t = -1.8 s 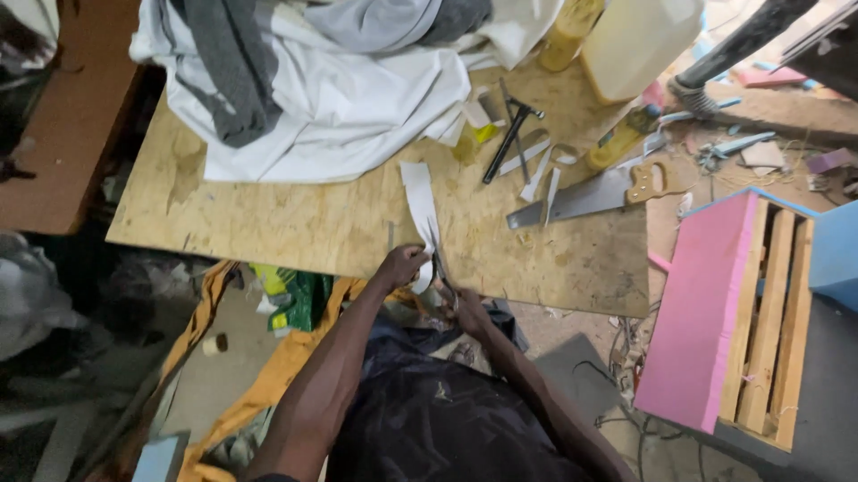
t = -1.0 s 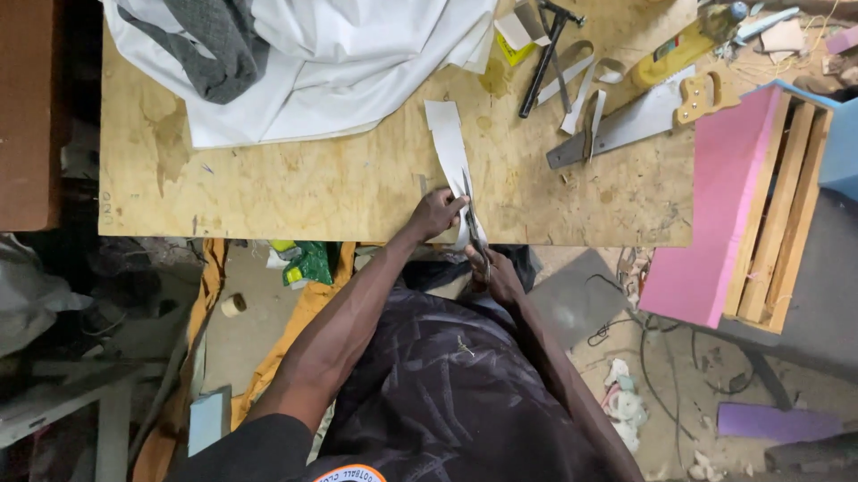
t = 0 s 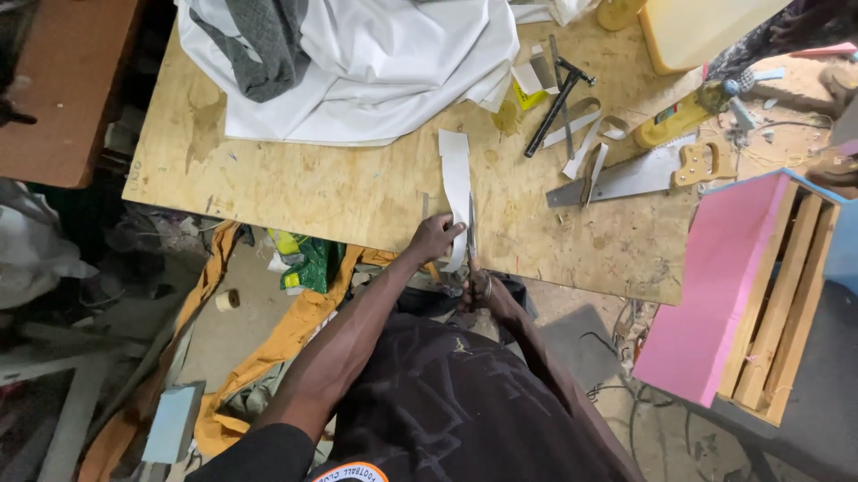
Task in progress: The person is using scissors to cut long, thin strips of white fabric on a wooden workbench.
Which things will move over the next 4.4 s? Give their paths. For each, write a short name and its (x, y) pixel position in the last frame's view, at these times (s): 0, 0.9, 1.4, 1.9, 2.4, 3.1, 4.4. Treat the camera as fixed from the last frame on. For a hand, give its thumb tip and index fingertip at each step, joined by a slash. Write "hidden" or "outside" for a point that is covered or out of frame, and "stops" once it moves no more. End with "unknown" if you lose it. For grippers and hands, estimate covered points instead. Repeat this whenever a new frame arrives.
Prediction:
right hand: (471, 261)/(463, 289) (467, 261)/(470, 288) (465, 256)/(470, 284) (464, 257)/(465, 287) (475, 252)/(480, 275) (472, 254)/(475, 279) (459, 259)/(465, 282)

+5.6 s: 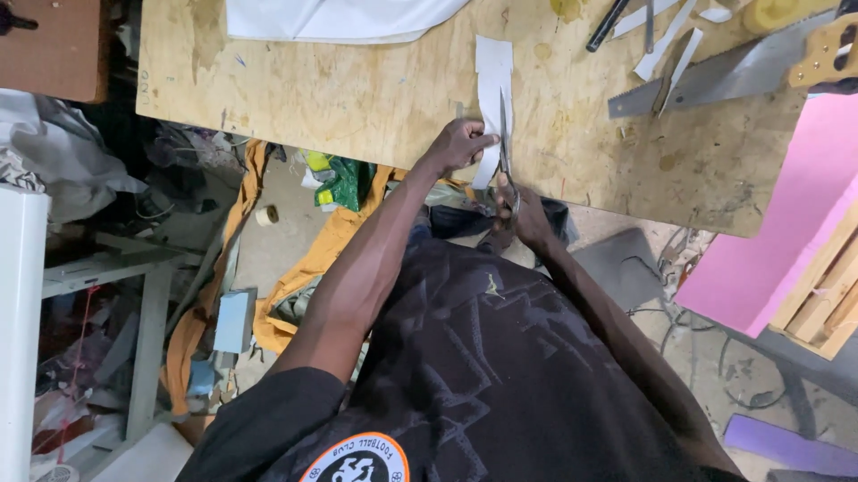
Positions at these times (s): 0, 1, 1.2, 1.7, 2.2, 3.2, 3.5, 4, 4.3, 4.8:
left hand: (495, 139)/(476, 147) (496, 143)/(479, 150) (495, 141)/(479, 148) (499, 122)/(489, 140) (496, 132)/(493, 139) (499, 140)/(487, 148) (497, 143)/(484, 150) (504, 121)/(490, 137) (500, 126)/(486, 139) (499, 126)/(478, 141)

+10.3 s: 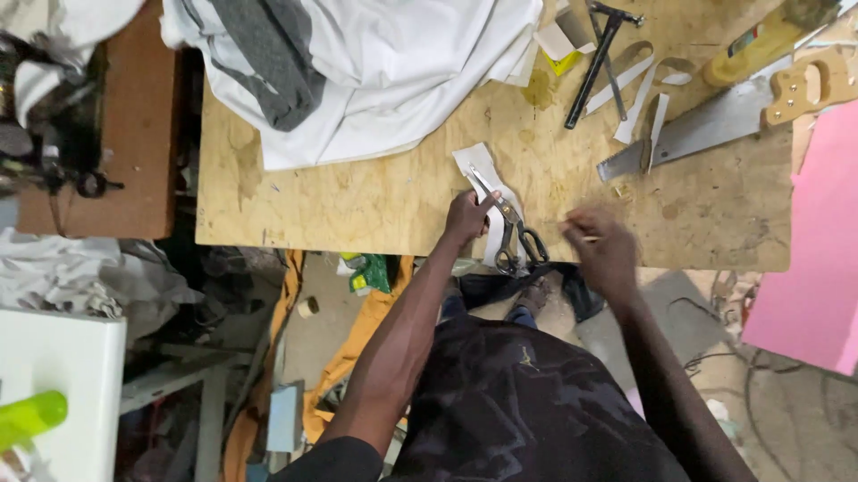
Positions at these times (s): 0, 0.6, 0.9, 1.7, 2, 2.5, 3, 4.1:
right hand: (569, 224)/(576, 215) (500, 259)/(526, 246) (512, 254)/(510, 255) (507, 242)/(502, 270) (508, 242)/(500, 272) (505, 242)/(503, 271) (503, 240)/(501, 269) (500, 234)/(495, 263)

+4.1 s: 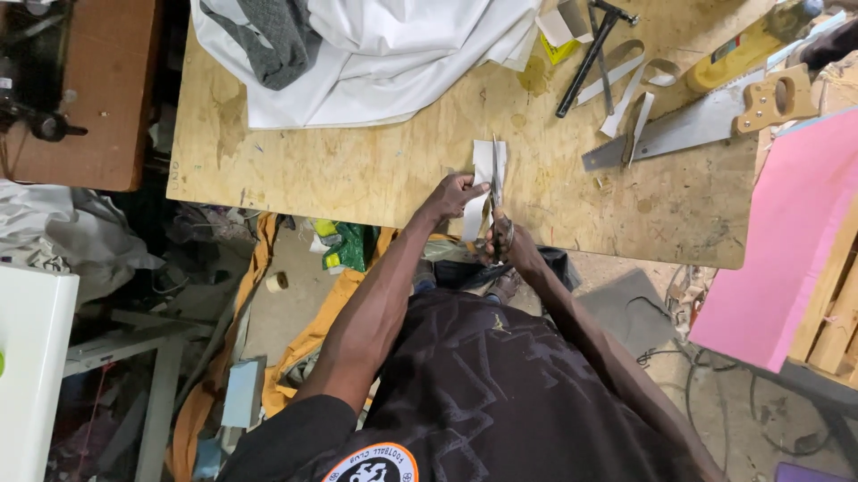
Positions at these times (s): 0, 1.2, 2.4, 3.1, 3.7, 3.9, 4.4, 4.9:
large metal scissors: (496, 195) (495, 191) (503, 176) (508, 168) (512, 157) (506, 158) (522, 158) (551, 207)
right hand: (491, 208)/(482, 239) (499, 203)/(487, 233) (500, 191)/(497, 221) (503, 183)/(491, 214) (512, 164)/(502, 196) (506, 170)/(493, 201) (504, 186)/(504, 200) (530, 239)/(539, 251)

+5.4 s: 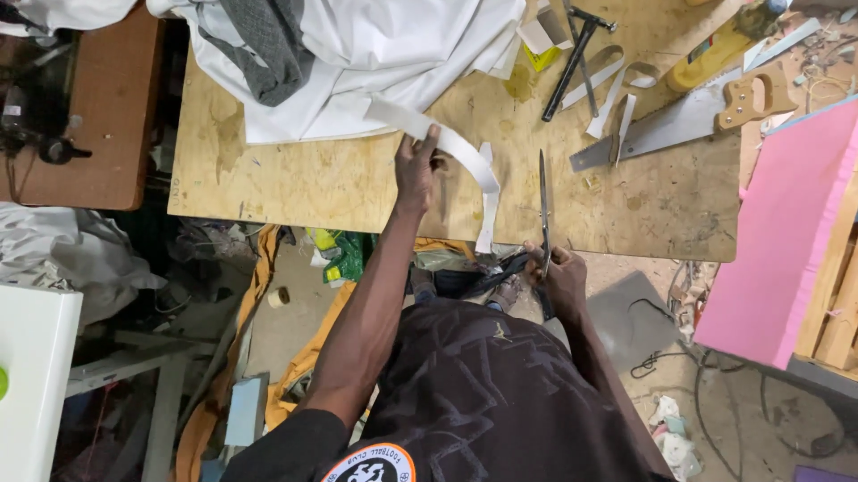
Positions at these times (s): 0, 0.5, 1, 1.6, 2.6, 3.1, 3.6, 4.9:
large metal scissors: (544, 218) (513, 232) (512, 222) (521, 220) (515, 234) (503, 225) (503, 226) (501, 219)
wide white fabric strip: (449, 141) (434, 164) (504, 120) (464, 176) (474, 187) stops
left hand: (437, 127)/(434, 128) (423, 153)/(420, 157) (489, 104)/(483, 105) (432, 172)/(414, 177) (487, 190)/(484, 188) (482, 200)/(483, 202) stops
right hand: (524, 243)/(532, 261) (510, 255)/(505, 281) (546, 228)/(495, 260) (525, 229)/(509, 259) (516, 244)/(515, 274) (497, 240)/(502, 263) (494, 245)/(502, 265) (491, 238)/(507, 264)

